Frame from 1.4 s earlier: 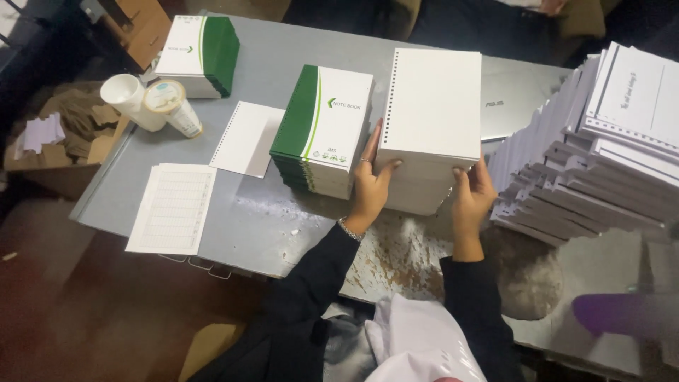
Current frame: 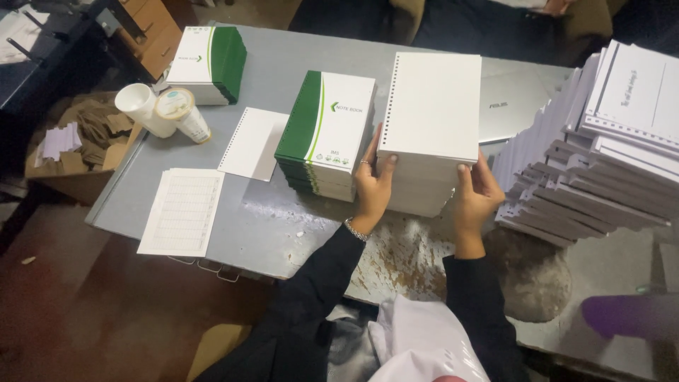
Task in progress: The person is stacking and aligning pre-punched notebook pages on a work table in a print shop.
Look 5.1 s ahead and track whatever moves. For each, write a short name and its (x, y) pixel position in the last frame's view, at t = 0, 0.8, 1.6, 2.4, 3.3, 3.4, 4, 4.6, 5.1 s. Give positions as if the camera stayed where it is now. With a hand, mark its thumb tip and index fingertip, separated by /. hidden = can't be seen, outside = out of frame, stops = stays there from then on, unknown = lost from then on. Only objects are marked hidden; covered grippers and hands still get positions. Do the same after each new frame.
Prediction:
blank white punched sheet: (253, 143) (253, 143) (253, 143) (253, 143) (253, 143) (253, 143) (259, 139) (269, 139) (187, 195)
left hand: (396, 156)/(377, 131) (392, 135)/(382, 104) (384, 150)/(372, 118) (345, 213)/(301, 193) (352, 198)/(306, 193) (355, 197)/(304, 191) (258, 134)/(252, 128) (274, 157)/(232, 146) (157, 210)/(150, 203)
right hand: (456, 162)/(476, 145) (491, 131)/(483, 98) (493, 180)/(505, 136) (416, 217)/(449, 192) (425, 218)/(465, 192) (424, 217)/(465, 190) (427, 272)/(450, 248) (423, 260)/(436, 241) (427, 262)/(430, 245)

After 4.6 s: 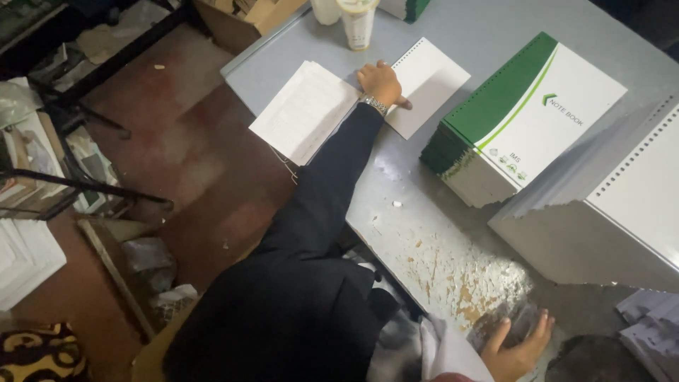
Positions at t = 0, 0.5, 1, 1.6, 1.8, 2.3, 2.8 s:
blank white punched sheet: (423, 87) (313, 99) (311, 111) (284, 84) (289, 72) stops
white sheets with printed table: (304, 111) (304, 111) (287, 105) (264, 77) (269, 65) stops
left hand: (413, 107)/(379, 72) (281, 99)/(277, 88) (274, 126)/(239, 133) (257, 107)/(251, 118) (262, 95)/(229, 97) (426, 42)/(421, 13) outside
right hand: (512, 320)/(543, 314) (515, 324)/(531, 312) (510, 326)/(528, 314) (507, 323)/(513, 307) (502, 327)/(511, 313) (485, 323)/(501, 310) unknown

